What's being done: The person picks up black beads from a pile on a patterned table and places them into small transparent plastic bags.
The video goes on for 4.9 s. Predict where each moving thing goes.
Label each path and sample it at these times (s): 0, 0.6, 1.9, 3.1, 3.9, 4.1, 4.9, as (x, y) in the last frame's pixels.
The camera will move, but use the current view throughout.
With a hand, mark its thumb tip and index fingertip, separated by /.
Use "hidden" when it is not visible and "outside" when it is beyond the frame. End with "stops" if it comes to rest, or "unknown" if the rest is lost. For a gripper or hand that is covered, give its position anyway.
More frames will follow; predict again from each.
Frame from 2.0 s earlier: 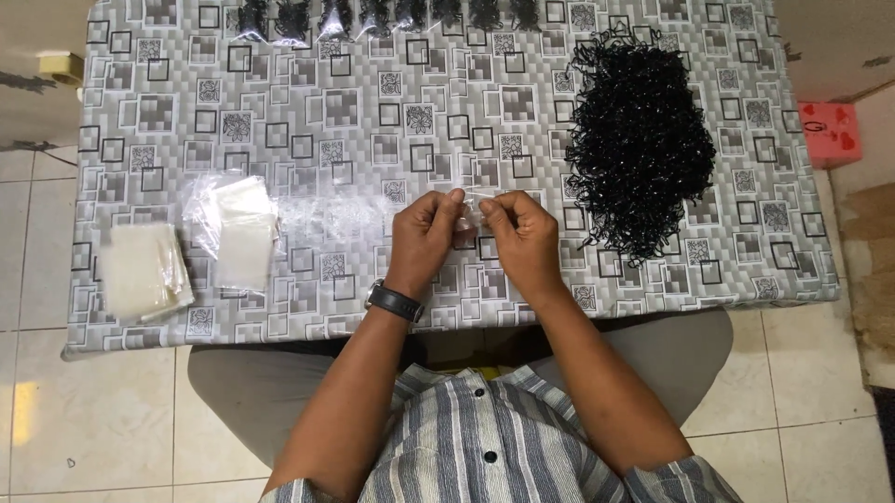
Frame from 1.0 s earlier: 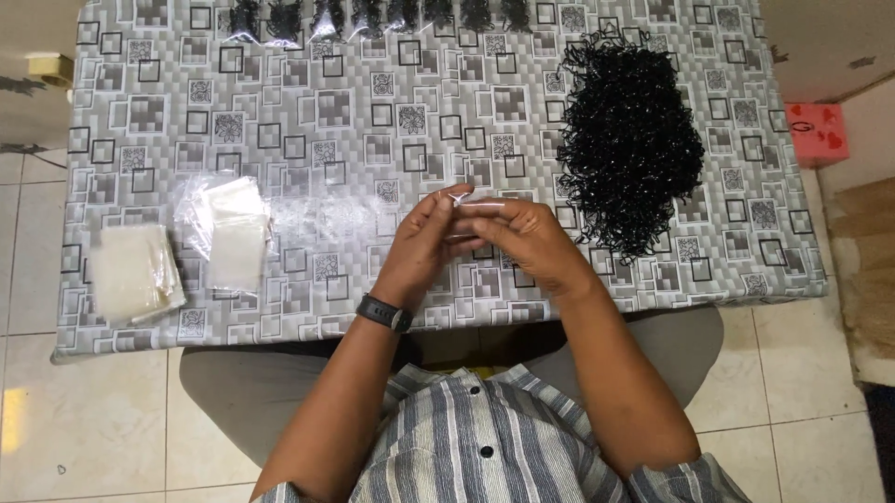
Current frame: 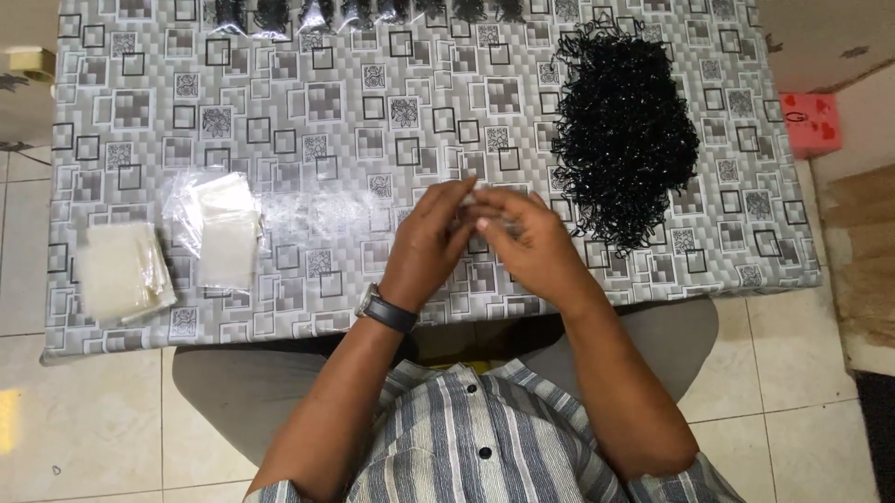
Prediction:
small transparent plastic bag: (473, 205) (439, 195) (444, 199) (438, 197) stops
left hand: (475, 225)/(475, 178) (456, 204)/(428, 157) (466, 208)/(440, 165) (459, 210)/(434, 163) (463, 213)/(435, 165) (462, 216)/(439, 167) (456, 211)/(431, 165)
right hand: (483, 228)/(474, 203) (610, 177)/(615, 169) (476, 174)/(461, 157) (549, 170)/(556, 151) (469, 172)/(460, 149) (464, 178)/(455, 154) (540, 197)/(539, 184)

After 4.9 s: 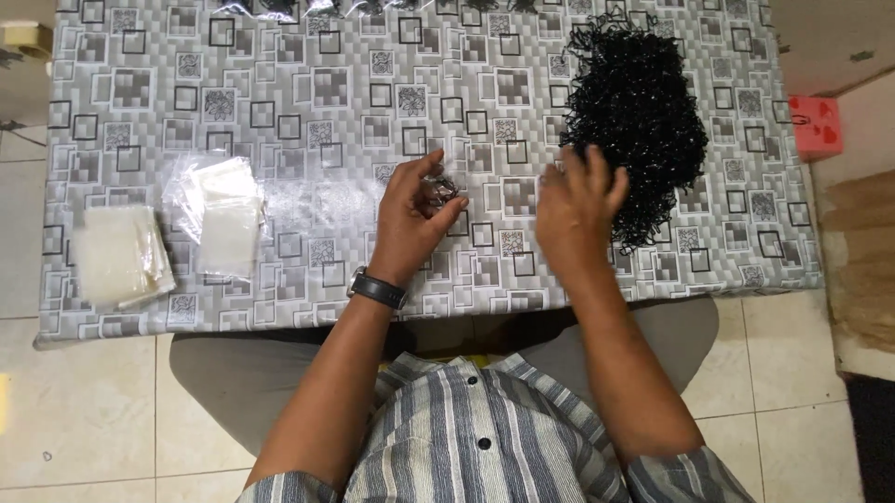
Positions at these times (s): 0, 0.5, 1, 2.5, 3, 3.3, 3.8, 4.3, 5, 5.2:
pinch of black loops: hidden hidden hidden hidden hidden (549, 161) (477, 165) (466, 173) hidden hidden
left hand: (463, 201)/(439, 152) (465, 201)/(440, 151) (467, 206)/(445, 155) (467, 206)/(443, 153) (468, 206)/(444, 155) (467, 206)/(445, 155) (465, 206)/(443, 154) (466, 206)/(442, 155) (450, 193)/(418, 144) (452, 196)/(420, 146)
right hand: (548, 189)/(547, 175) (607, 160)/(613, 151) (488, 173)/(479, 164) (553, 169)/(558, 149) (617, 173)/(617, 162) (558, 162)/(564, 143) (489, 162)/(483, 146) (486, 163)/(474, 140) (450, 188)/(436, 158) (494, 174)/(486, 152)

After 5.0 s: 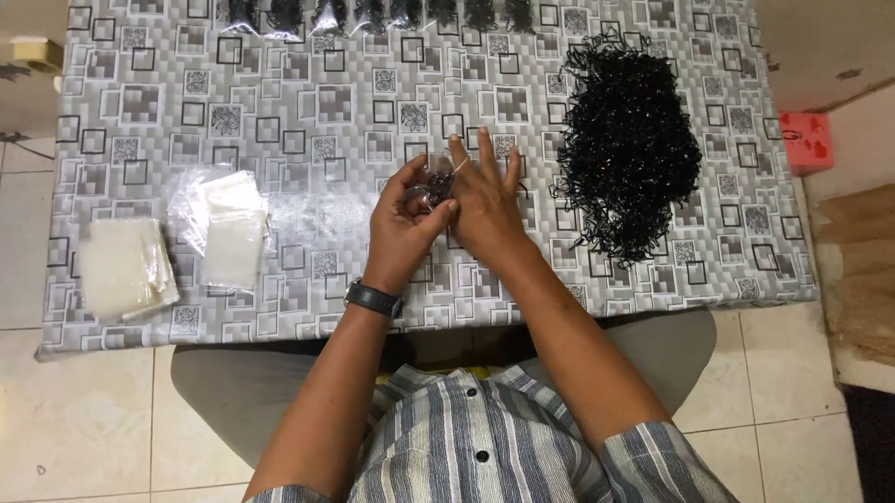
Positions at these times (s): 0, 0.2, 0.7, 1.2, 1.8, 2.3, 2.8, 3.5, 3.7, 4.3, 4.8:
small transparent plastic bag: (432, 191) (433, 191) (443, 200) (447, 201) (453, 201) (438, 194) (439, 191) (438, 193) (442, 195) (450, 199) (450, 200)
left hand: (452, 205)/(421, 157) (454, 207)/(422, 159) (465, 214)/(438, 163) (466, 218)/(444, 166) (463, 219)/(442, 165) (449, 208)/(414, 153) (451, 209)/(416, 156) (452, 212)/(417, 155) (457, 213)/(421, 155) (464, 218)/(432, 157) (462, 219)/(431, 158)
right hand: (452, 200)/(438, 171) (495, 186)/(487, 165) (588, 177)/(590, 163) (481, 179)/(479, 166) (486, 183)/(477, 176) (470, 217)/(464, 183) (574, 179)/(580, 161) (620, 203)/(620, 195) (599, 193)/(601, 182) (483, 178)/(471, 170) (483, 173)/(473, 150)

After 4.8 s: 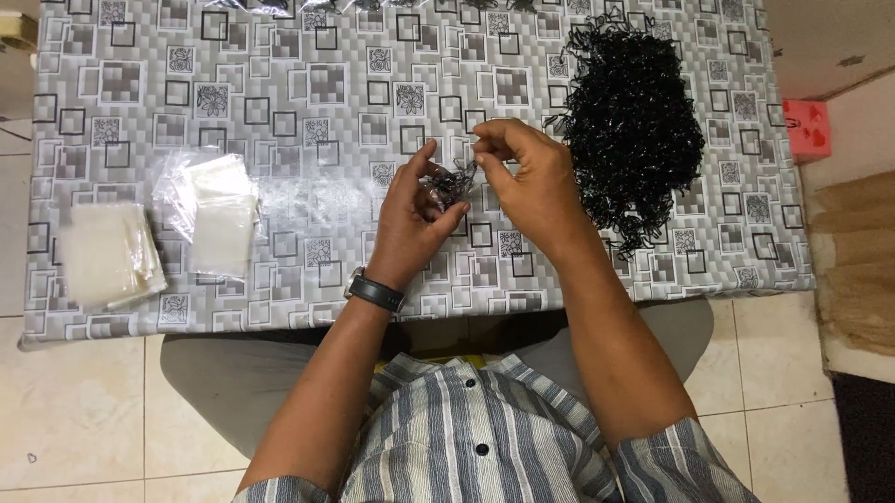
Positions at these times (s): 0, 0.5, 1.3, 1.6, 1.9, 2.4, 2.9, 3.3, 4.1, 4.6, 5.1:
left hand: (461, 206)/(429, 141) (460, 206)/(424, 141) (462, 208)/(430, 142) (461, 207)/(427, 142) (460, 206)/(426, 141) (451, 200)/(428, 146) (448, 198)/(442, 167) (445, 208)/(428, 152) (457, 215)/(446, 158) (458, 209)/(457, 174) (455, 200)/(456, 180)
right hand: (483, 158)/(474, 133) (575, 167)/(584, 149) (478, 166)/(468, 154) (482, 162)/(470, 151) (490, 151)/(478, 134) (475, 183)/(480, 136) (475, 179)/(465, 165) (553, 128)/(543, 129) (487, 167)/(468, 161) (474, 185)/(450, 157) (482, 177)/(464, 148)

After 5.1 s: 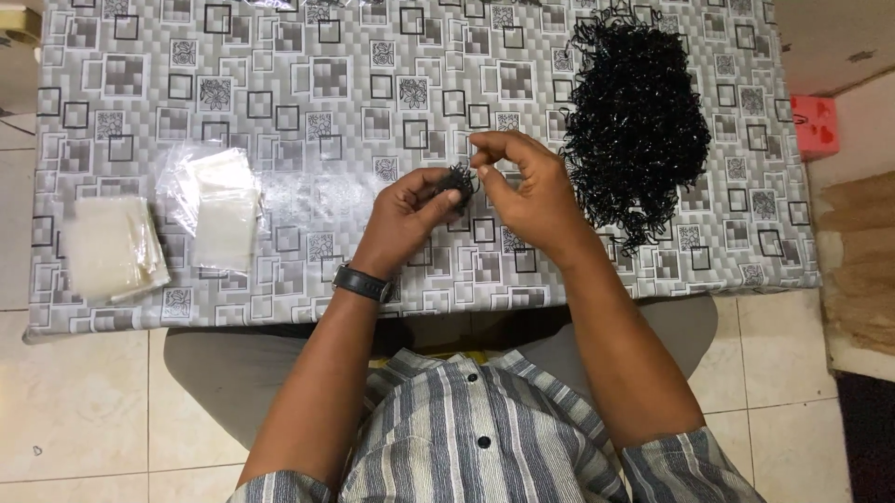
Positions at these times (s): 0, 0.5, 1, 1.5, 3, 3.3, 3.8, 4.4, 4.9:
small transparent plastic bag: (456, 186) (454, 186) (467, 188) (465, 196) (467, 186) (463, 188) (268, 62) (225, 15) (228, 26)
left hand: (458, 194)/(460, 174) (456, 197)/(453, 167) (463, 209)/(463, 172) (465, 213)/(469, 179) (465, 199)/(454, 178) (461, 199)/(453, 178) (287, 70)/(266, 55) (243, 35)/outside (258, 55)/(230, 20)
right hand: (485, 171)/(468, 142) (504, 160)/(495, 137) (505, 178)/(483, 152) (478, 196)/(481, 186) (501, 182)/(487, 181) (496, 185)/(485, 181) (487, 188)/(479, 178) (483, 185)/(477, 168) (484, 176)/(474, 167)

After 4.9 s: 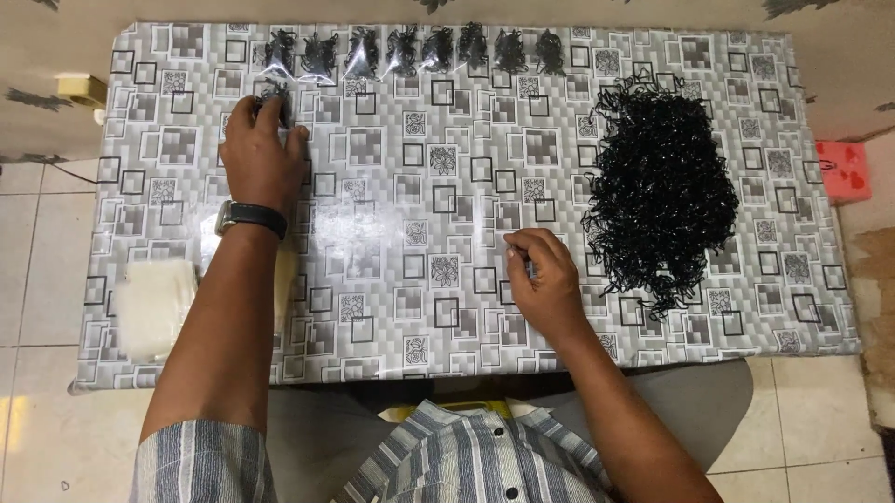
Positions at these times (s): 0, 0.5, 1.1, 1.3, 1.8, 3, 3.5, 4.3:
small transparent plastic bag: hidden hidden hidden (264, 283) (266, 296) (495, 300) (503, 297) (508, 313)
left hand: (300, 129)/(277, 100) (316, 164)/(299, 139) (287, 298)/(274, 284) (266, 297)/(263, 289) (260, 299)/(263, 292) (489, 296)/(478, 265) (491, 287)/(486, 283) (506, 331)/(492, 263)
right hand: (514, 249)/(504, 241) (521, 245)/(523, 224) (566, 276)/(570, 253) (598, 280)/(599, 255) (642, 298)/(633, 277) (511, 292)/(509, 311) (516, 295)/(519, 287) (536, 310)/(507, 298)

